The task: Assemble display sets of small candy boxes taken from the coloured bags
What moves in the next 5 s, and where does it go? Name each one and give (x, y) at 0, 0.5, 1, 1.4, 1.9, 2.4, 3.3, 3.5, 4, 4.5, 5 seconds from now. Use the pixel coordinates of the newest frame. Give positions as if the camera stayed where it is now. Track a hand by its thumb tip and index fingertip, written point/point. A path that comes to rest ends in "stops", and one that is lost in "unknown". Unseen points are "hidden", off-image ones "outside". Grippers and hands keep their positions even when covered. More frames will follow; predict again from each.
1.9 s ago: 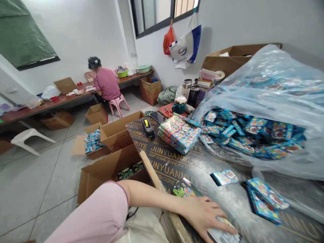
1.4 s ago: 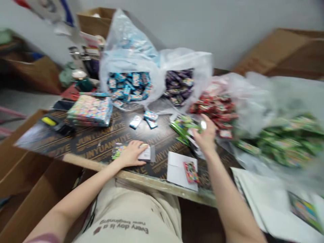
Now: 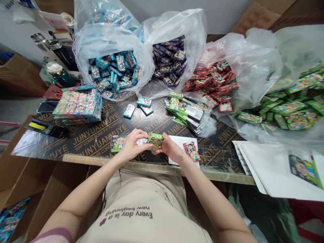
clear display sleeve with green-black card: (130, 144) (131, 143) (131, 141) (134, 143) (149, 142) (150, 145) (154, 146) (158, 147) (143, 140) (146, 136) (146, 136)
green candy box: (155, 140) (151, 139) (160, 135) (155, 144) hidden hidden hidden hidden hidden hidden hidden
red candy box: (191, 151) (191, 151) (191, 151) (191, 151) (191, 151) (191, 151) (191, 151) (191, 151) (194, 152) (221, 151) (227, 151)
white label sheet: (181, 150) (181, 150) (181, 150) (181, 150) (181, 150) (181, 150) (181, 150) (181, 150) (181, 150) (193, 152) (202, 162)
left hand: (154, 145)/(151, 138) (151, 138)/(152, 142) (147, 149)/(146, 131) (142, 153)/(145, 127) (144, 125)/(144, 124) (148, 125)/(147, 126) (154, 133)/(151, 134) (153, 133)/(157, 135) (139, 122)/(139, 121) (174, 146)/(175, 147) (191, 169)/(193, 157)
right hand: (163, 133)/(150, 141) (150, 151)/(153, 127) (158, 145)/(161, 127) (155, 155)/(155, 131) (157, 117)/(163, 110) (167, 124)/(167, 120) (163, 132)/(160, 131) (186, 132)/(183, 126) (188, 145)/(192, 137) (213, 147)/(217, 144) (205, 159)/(202, 146)

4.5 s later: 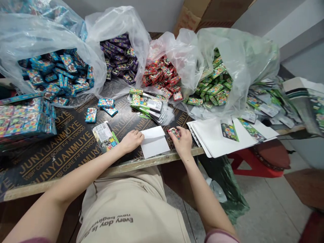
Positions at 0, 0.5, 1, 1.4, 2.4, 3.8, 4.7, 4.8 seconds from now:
clear display sleeve with green-black card: (106, 138) (106, 138) (106, 138) (106, 138) (106, 138) (105, 143) (108, 147) (108, 147)
red candy box: (175, 134) (174, 133) (174, 133) (174, 133) (157, 138) hidden (141, 147) (141, 147)
white label sheet: (154, 141) (159, 148) (148, 151) (147, 152) (148, 145) stops
left hand: (141, 139)/(143, 141) (154, 156)/(154, 145) (147, 142)/(145, 147) (143, 142)/(141, 145) (139, 139)/(138, 141) (110, 126)/(110, 124) (111, 127)/(112, 129) (112, 127)/(114, 128)
right hand: (170, 132)/(174, 128) (162, 144)/(160, 134) (156, 141)/(158, 144) (154, 142)/(155, 143) (152, 142)/(155, 133) (147, 133)/(152, 124) (120, 112)/(131, 93) (118, 113)/(125, 91)

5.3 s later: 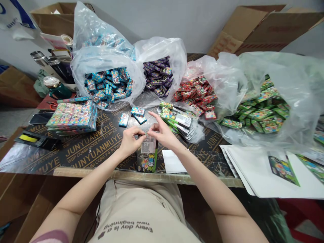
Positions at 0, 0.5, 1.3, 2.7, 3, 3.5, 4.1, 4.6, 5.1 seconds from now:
clear display sleeve with green-black card: (147, 153) (147, 154) (142, 151) (136, 153) (136, 154) (137, 151) (78, 142) (79, 140) (79, 139)
left hand: (145, 135)/(145, 137) (151, 138)/(148, 136) (143, 137)/(142, 130) (138, 141)/(136, 140) (139, 141)/(138, 141) (141, 147)/(139, 140) (83, 151)/(90, 141) (78, 149)/(86, 139) (81, 146)/(85, 138)
right hand: (148, 132)/(147, 112) (150, 131)/(153, 111) (149, 139)/(153, 120) (136, 137)/(142, 139) (136, 136)/(143, 138) (142, 130)/(145, 123) (156, 137)/(155, 135) (176, 125)/(181, 116) (183, 128)/(181, 128)

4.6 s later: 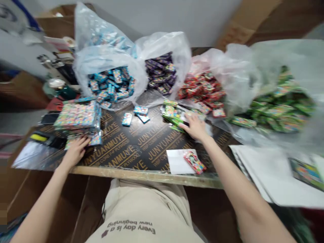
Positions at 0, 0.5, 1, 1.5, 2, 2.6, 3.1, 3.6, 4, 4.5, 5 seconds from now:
clear display sleeve with green-black card: (185, 119) (184, 120) (156, 150) (141, 156) (139, 163) (147, 159) (152, 141) (153, 152) (148, 152) (149, 151) (150, 152)
left hand: (84, 148)/(91, 138) (85, 145)/(90, 137) (119, 145)/(115, 127) (144, 153)/(153, 148) (144, 149)/(149, 149) (144, 142)/(136, 152) (147, 148)/(146, 146) (150, 147)/(151, 143) (144, 139)/(147, 134) (144, 136)/(144, 132) (147, 142)/(149, 140)
right hand: (180, 123)/(185, 114) (187, 127)/(185, 127) (152, 148)/(149, 142) (148, 142)/(152, 134) (148, 145)/(150, 133) (148, 142)/(151, 139) (152, 148)/(154, 144) (164, 131)/(160, 131) (159, 138)/(157, 133) (162, 133)/(160, 130) (160, 136)/(159, 135)

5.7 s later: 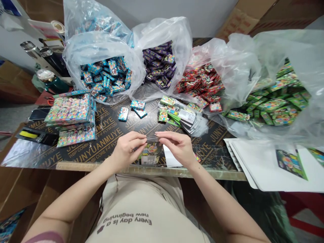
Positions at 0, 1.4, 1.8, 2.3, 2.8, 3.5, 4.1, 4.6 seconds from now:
clear display sleeve with green-black card: (149, 150) (128, 144) (123, 144) (127, 145) (129, 145) (130, 138) (131, 136) (127, 136)
blue candy box: (140, 112) (141, 116) (142, 139) (156, 143) (151, 147) hidden hidden hidden
left hand: (147, 144)/(150, 145) (120, 133)/(119, 131) (145, 135)/(145, 133) (135, 155)/(143, 134) (137, 155)/(142, 130) (139, 148)/(141, 126) (140, 146)/(144, 126) (141, 138)/(139, 126)
right hand: (158, 141)/(157, 137) (144, 118)/(145, 113) (143, 151)/(144, 127) (153, 152)/(157, 135) (150, 157)/(151, 136) (151, 104)/(152, 98) (153, 77)/(152, 72) (153, 113)/(146, 107)

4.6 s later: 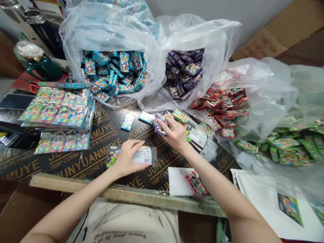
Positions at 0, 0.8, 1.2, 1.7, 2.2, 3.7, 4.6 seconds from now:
clear display sleeve with green-black card: (131, 157) (134, 171) (134, 171) (134, 165) (134, 166) (133, 171) (128, 164)
purple candy box: (161, 124) (162, 165) (159, 176) (166, 162) (165, 167) hidden hidden
purple candy box: (159, 126) (155, 138) stops
red candy box: hidden hidden hidden hidden hidden (199, 152) (160, 161)
left hand: (147, 161)/(146, 143) (162, 160)/(153, 145) (169, 174)/(160, 145) (143, 172)/(150, 146) (141, 171)/(145, 143) (163, 167)/(159, 151) (137, 172)/(145, 145)
right hand: (163, 128)/(156, 119) (158, 181)/(165, 152) (158, 187)/(164, 165) (162, 170)/(169, 154) (162, 178)/(169, 157) (210, 156)/(199, 150) (155, 171)/(163, 153)

